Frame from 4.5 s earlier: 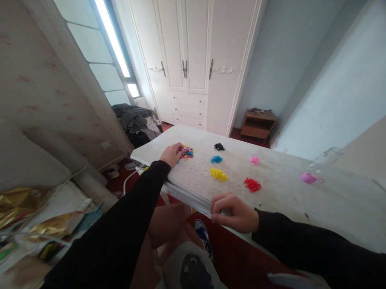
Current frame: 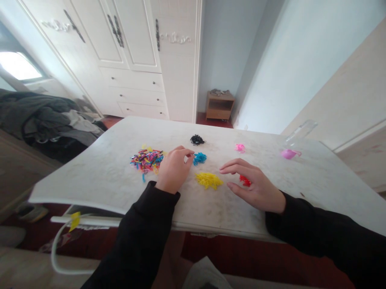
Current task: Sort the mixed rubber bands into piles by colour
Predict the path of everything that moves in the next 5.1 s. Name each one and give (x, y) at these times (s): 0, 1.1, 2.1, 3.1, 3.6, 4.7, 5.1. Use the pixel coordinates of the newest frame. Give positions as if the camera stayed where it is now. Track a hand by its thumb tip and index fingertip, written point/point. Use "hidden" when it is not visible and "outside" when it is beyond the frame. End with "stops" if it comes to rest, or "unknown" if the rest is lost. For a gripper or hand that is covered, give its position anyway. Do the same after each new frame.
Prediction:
pink rubber band: hidden hidden hidden hidden hidden (227, 153) (235, 154)
left hand: (193, 156)/(195, 155) (150, 153)/(150, 152) (148, 152)/(144, 155) (144, 154)/(145, 155) (154, 157)/(152, 156) (228, 155)/(224, 151) (233, 156)/(233, 152)
right hand: (229, 183)/(220, 176) (252, 152)/(249, 152) (248, 159)/(245, 161) (246, 163)/(244, 166) (244, 164)/(243, 167) (243, 167)/(238, 164) (242, 168)/(233, 159)

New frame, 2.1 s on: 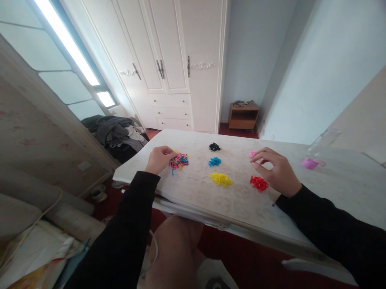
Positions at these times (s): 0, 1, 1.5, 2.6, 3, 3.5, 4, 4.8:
pink rubber band: hidden hidden hidden (235, 156) (242, 158) (240, 160) (245, 151) hidden
left hand: (177, 154)/(174, 156) (174, 155)/(175, 156) (181, 158)/(179, 158) (235, 158)/(232, 154) (241, 160)/(241, 156) (238, 160)/(239, 159) (212, 155)/(214, 154) (211, 156)/(214, 154)
right hand: (254, 162)/(252, 164) (252, 166)/(250, 168) (251, 167)/(250, 169) (249, 169)/(244, 166) (249, 170)/(241, 162) (248, 170)/(241, 165) (252, 167)/(244, 157) (255, 159)/(255, 152)

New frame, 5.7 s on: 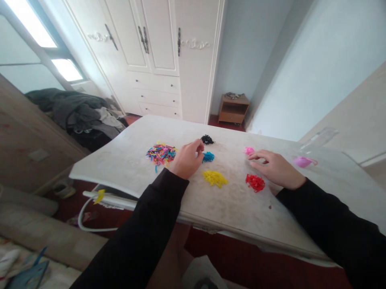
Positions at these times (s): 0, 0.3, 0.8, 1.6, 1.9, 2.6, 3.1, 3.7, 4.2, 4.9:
blue rubber band: hidden hidden hidden hidden hidden (209, 165) (231, 166) (205, 159) hidden hidden
red rubber band: hidden hidden hidden hidden hidden hidden (231, 168) (240, 157) (241, 157) (253, 162)
left hand: (199, 152)/(204, 151) (179, 151)/(183, 148) (169, 158)/(172, 154) (169, 157)/(172, 153) (172, 159)/(174, 154) (209, 166)/(202, 158) (232, 170)/(226, 165) (202, 159)/(207, 161) (202, 164)/(210, 157) (201, 162)/(207, 158)
right hand: (251, 162)/(247, 161) (251, 162)/(247, 162) (249, 164)/(246, 164) (246, 167)/(244, 167) (246, 168)/(243, 167) (243, 181)/(234, 175) (241, 193)/(229, 176) (249, 169)/(241, 164) (249, 168)/(242, 162) (253, 160)/(256, 175)

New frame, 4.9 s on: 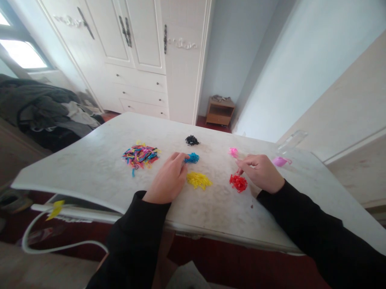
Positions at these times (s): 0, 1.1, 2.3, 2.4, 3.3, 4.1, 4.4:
left hand: (185, 164)/(191, 160) (187, 166)/(192, 161) (148, 166)/(150, 168) (148, 165)/(150, 168) (146, 163)/(150, 160) (192, 178)/(191, 177) (195, 182)/(194, 178)
right hand: (236, 160)/(240, 176) (234, 164)/(238, 174) (234, 166)/(236, 173) (234, 165)/(236, 172) (234, 167)/(235, 173) (227, 192)/(217, 185) (225, 204)/(209, 189)

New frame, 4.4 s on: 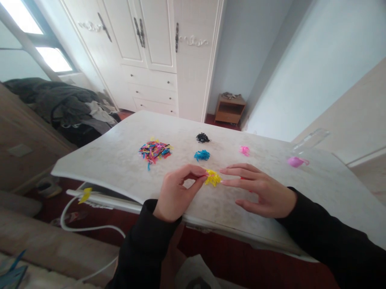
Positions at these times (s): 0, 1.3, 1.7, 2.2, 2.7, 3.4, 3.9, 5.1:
pink rubber band: (207, 174) (221, 176) (226, 171) (253, 157) (250, 158) hidden hidden hidden
left hand: (207, 177)/(206, 174) (200, 174)/(202, 170) (201, 174)/(204, 173) (199, 174)/(204, 176) (198, 176)/(203, 177) (168, 160)/(170, 158) (160, 158)/(162, 161) (154, 155)/(158, 155)
right hand: (236, 201)/(220, 185) (236, 200)/(220, 182) (241, 181)/(230, 176) (252, 154)/(249, 174) (250, 158)/(250, 174) (249, 162)/(247, 177) (247, 163)/(245, 180) (245, 167)/(245, 184)

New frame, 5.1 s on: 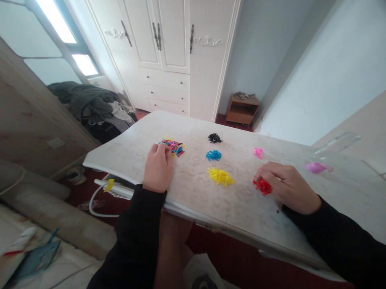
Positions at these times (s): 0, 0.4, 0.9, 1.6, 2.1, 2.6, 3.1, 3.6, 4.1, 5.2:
blue rubber band: hidden hidden hidden hidden hidden hidden hidden hidden (172, 154) (241, 169)
left hand: (169, 152)/(172, 153) (167, 151)/(169, 152) (168, 154)/(170, 153) (169, 159)/(171, 154) (171, 159)/(172, 157) (170, 156)/(171, 154) (170, 155)/(169, 155) (171, 155)/(170, 156) (172, 157)/(173, 152) (237, 172)/(238, 170)
right hand: (259, 169)/(258, 186) (258, 170)/(259, 187) (257, 171)/(258, 188) (256, 173)/(259, 188) (256, 173)/(259, 189) (256, 173)/(260, 189) (255, 174)/(259, 189) (254, 174)/(260, 189) (254, 176)/(262, 191) (248, 192)/(235, 174)

